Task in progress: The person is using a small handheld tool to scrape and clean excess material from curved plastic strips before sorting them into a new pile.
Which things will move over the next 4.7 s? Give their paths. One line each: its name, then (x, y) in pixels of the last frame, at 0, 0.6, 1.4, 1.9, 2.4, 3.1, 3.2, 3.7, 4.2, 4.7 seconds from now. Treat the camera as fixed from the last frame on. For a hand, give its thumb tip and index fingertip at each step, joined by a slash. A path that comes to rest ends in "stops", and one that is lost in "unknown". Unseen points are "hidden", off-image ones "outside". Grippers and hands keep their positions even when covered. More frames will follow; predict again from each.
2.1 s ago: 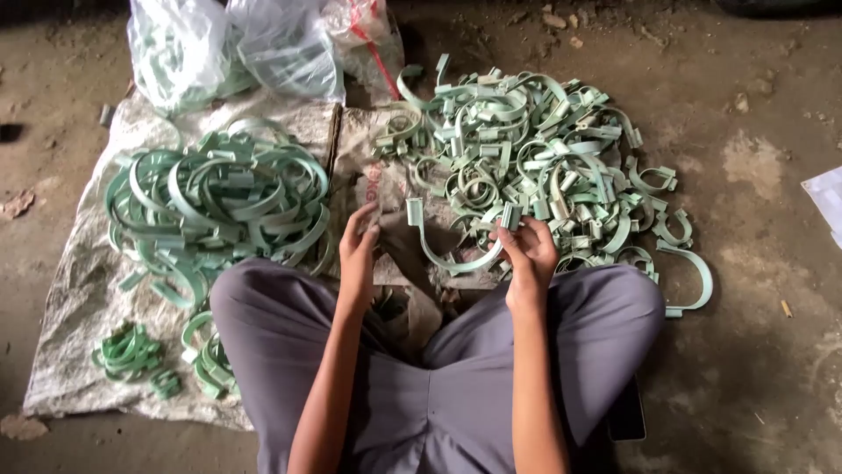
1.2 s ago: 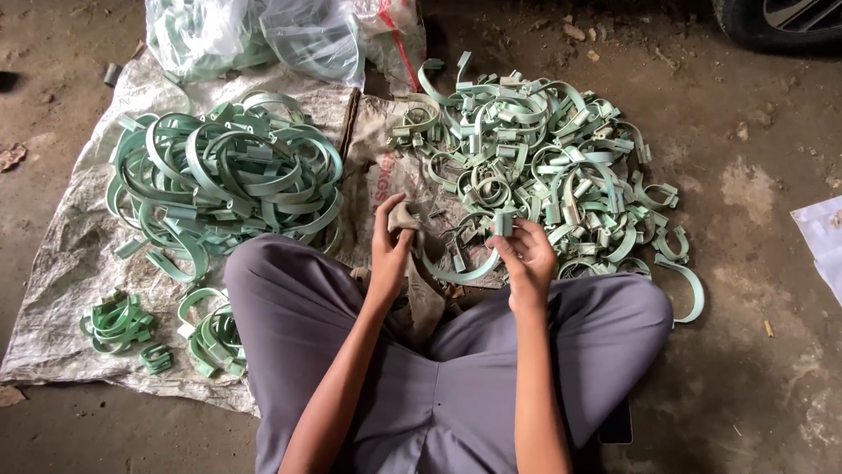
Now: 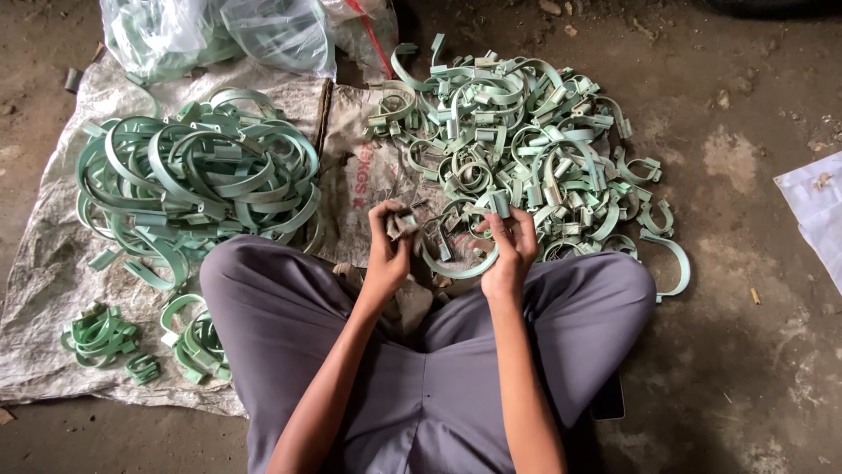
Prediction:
curved pale green plastic clamp strip: (455, 271) (443, 255) (446, 263) (452, 265) (439, 252) (456, 247) (463, 244) (473, 238) (471, 230) (474, 215)
dirty brown cloth rag: (407, 270) (408, 271) (410, 276) (410, 263) (396, 260) (393, 261) (390, 258) (392, 262) (402, 265) (417, 306)
left hand: (404, 229)/(397, 207) (395, 222)/(393, 201) (408, 230)/(409, 230) (412, 232)/(388, 200) (387, 224)/(372, 199) (377, 216)/(365, 194) (365, 214)/(355, 191) (378, 220)/(359, 187) (398, 226)/(397, 197) (449, 260)/(454, 238)
right hand: (497, 213)/(501, 208) (467, 237)/(477, 220) (483, 237)/(491, 216) (486, 229)/(490, 211) (463, 224)/(471, 200) (492, 225)/(487, 208) (499, 226)/(497, 206) (498, 233)/(498, 210) (478, 246)/(476, 218) (476, 229)/(474, 212)

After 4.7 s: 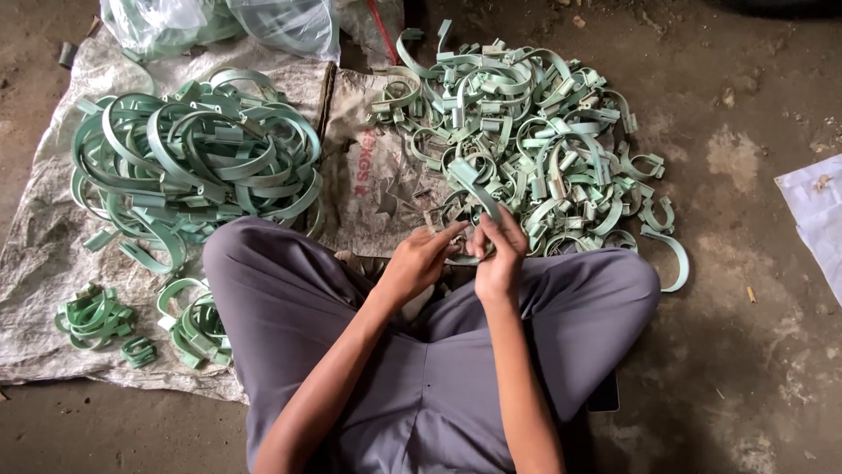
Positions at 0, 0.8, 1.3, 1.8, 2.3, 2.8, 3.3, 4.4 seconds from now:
curved pale green plastic clamp strip: (483, 201) (503, 198) (491, 203) (493, 205) (510, 198) (489, 200) (437, 254) (432, 240)
dirty brown cloth rag: (421, 292) (421, 298) (425, 247) (423, 306) (423, 304) (420, 245) (421, 291) (414, 274)
left hand: (455, 247)/(461, 224) (465, 253)/(471, 230) (470, 263)/(476, 233) (466, 258)/(470, 216) (461, 249)/(460, 206) (463, 258)/(465, 214) (427, 224)/(406, 181) (403, 206)/(397, 178)
right hand: (484, 215)/(482, 198) (513, 214)/(505, 197) (499, 217)/(492, 200) (501, 217)/(494, 200) (516, 217)/(510, 199) (497, 216)/(489, 201) (474, 227)/(467, 190) (427, 239)/(444, 226)

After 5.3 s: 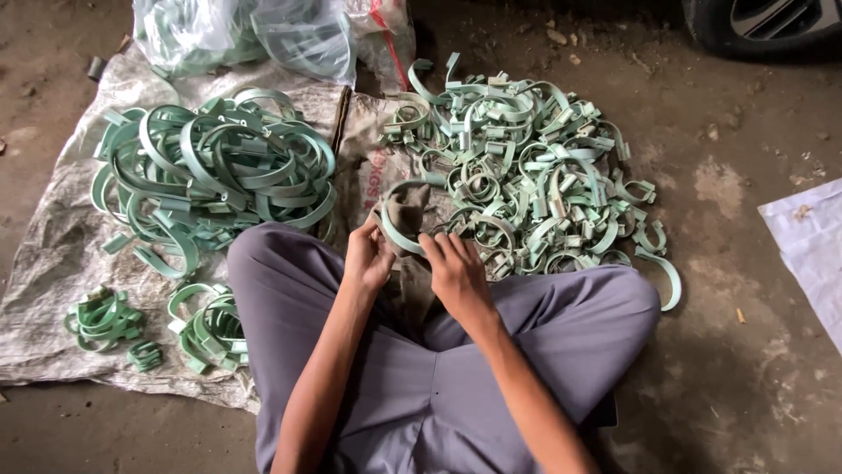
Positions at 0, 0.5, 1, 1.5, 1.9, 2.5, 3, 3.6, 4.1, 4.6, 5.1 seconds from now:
curved pale green plastic clamp strip: (391, 219) (403, 211) (397, 223) (401, 230) (432, 228) (446, 265) (477, 244) (434, 262) (439, 258) (431, 235) (425, 244)
dirty brown cloth rag: (409, 263) (421, 266) (412, 269) (410, 280) (420, 283) (423, 263) (416, 256) (416, 285) (421, 287) (415, 286) (411, 293)
left hand: (380, 215)/(383, 203) (410, 226)/(409, 206) (383, 221)/(379, 204) (393, 224)/(385, 202) (427, 224)/(409, 187) (412, 224)/(402, 198) (397, 210)/(378, 178) (413, 230)/(407, 206) (415, 230)/(409, 198) (416, 224)/(413, 197) (413, 234)/(398, 207)
right hand: (426, 250)/(423, 239) (459, 237)/(449, 239) (470, 240)/(454, 240) (465, 240)/(461, 236) (453, 242)/(439, 251) (463, 239)/(460, 221) (494, 229)/(497, 212) (464, 251)/(454, 245) (463, 237)/(459, 258) (450, 234)/(454, 264) (429, 252)/(440, 283)

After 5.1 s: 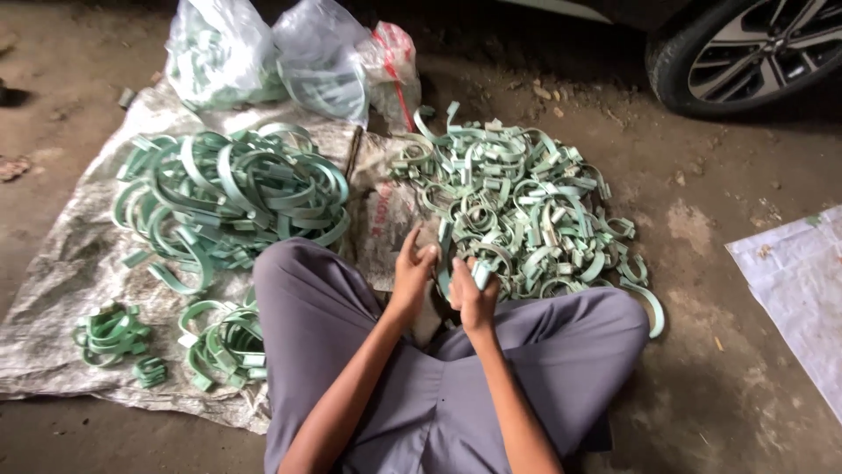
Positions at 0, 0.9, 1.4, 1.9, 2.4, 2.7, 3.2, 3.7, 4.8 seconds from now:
dirty brown cloth rag: (428, 305) (416, 321) (423, 314) (428, 309) (437, 306) (428, 299) (431, 302) (462, 268) (432, 309)
left hand: (431, 250)/(417, 227) (429, 263)/(413, 233) (433, 257)/(408, 225) (436, 251)/(408, 217) (432, 252)/(428, 234) (419, 255)/(414, 232) (441, 255)/(425, 221) (452, 261)/(446, 245) (442, 260)/(443, 250)
right hand: (456, 258)/(465, 286) (437, 268)/(443, 292) (446, 266)/(462, 289) (441, 267)/(457, 285) (456, 261)/(464, 286) (460, 268)/(478, 284) (454, 270)/(469, 291) (444, 270)/(441, 296) (451, 270)/(469, 291)

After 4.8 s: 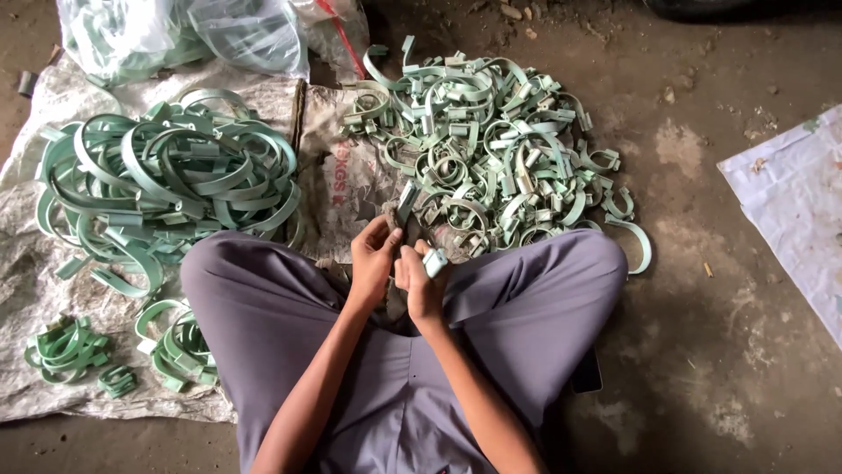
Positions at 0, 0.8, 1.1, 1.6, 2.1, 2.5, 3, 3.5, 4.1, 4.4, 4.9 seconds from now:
curved pale green plastic clamp strip: (409, 226) (413, 234) (431, 232) (412, 241) (411, 233) (410, 231) (407, 232) (401, 257) (402, 255) (400, 254) (391, 235)
dirty brown cloth rag: (393, 287) (400, 299) (408, 305) (400, 303) (400, 299) (401, 298) (397, 297) (396, 299) (397, 297) (393, 300) (391, 301)
left hand: (398, 232)/(399, 221) (409, 237)/(409, 224) (414, 246)/(419, 250) (415, 237)/(414, 247) (408, 237)/(412, 229) (407, 233)/(412, 238) (402, 234)/(404, 241) (395, 230)/(397, 241) (397, 230)/(401, 234) (395, 233)/(387, 251) (390, 228)/(392, 220)
right hand: (398, 250)/(420, 272) (412, 255)/(428, 274) (427, 251)/(435, 280) (409, 252)/(409, 253) (404, 256)/(421, 274) (408, 259)/(417, 280) (403, 254)/(428, 277) (626, 330)/(623, 317) (565, 366)/(586, 345) (571, 357)/(609, 343) (397, 301)/(407, 268)

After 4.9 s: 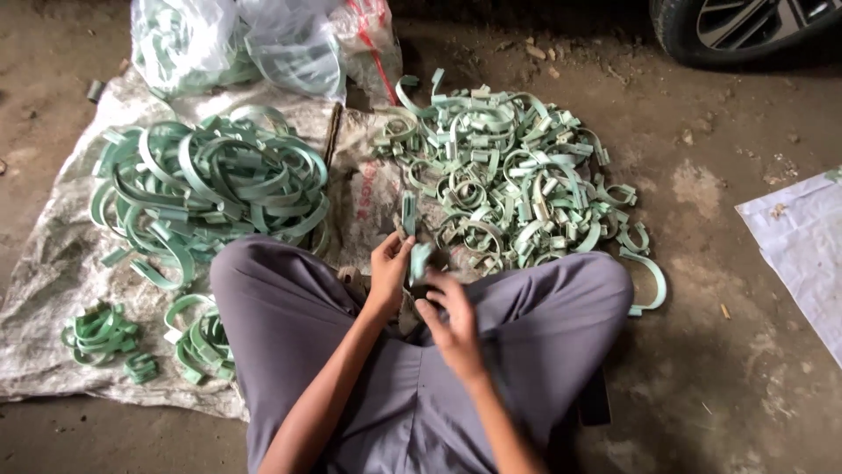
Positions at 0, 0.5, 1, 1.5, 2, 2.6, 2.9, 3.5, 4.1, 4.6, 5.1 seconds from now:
curved pale green plastic clamp strip: (413, 244) (433, 244) (410, 220) (406, 239) (421, 227) (423, 218) (417, 223) (423, 225) (425, 216) (423, 221) (420, 224)
dirty brown cloth rag: (408, 305) (415, 292) (408, 293) (404, 291) (416, 294) (420, 291) stops
left hand: (412, 237)/(415, 230) (424, 237)/(419, 252) (416, 233)/(416, 247) (391, 230)/(395, 232) (423, 234)/(419, 252) (427, 229)/(427, 241) (408, 234)/(412, 239) (419, 230)/(426, 239) (425, 236)/(434, 235) (412, 232)/(420, 222) (409, 235)/(416, 228)
right hand: (416, 300)/(428, 271) (449, 256)/(442, 259) (403, 258)/(403, 262) (409, 271)/(424, 243) (431, 257)/(435, 245) (433, 252)/(435, 240) (427, 249)/(427, 235) (434, 258)/(435, 245) (439, 251)/(438, 236) (439, 259)/(438, 246) (434, 264)/(433, 249)

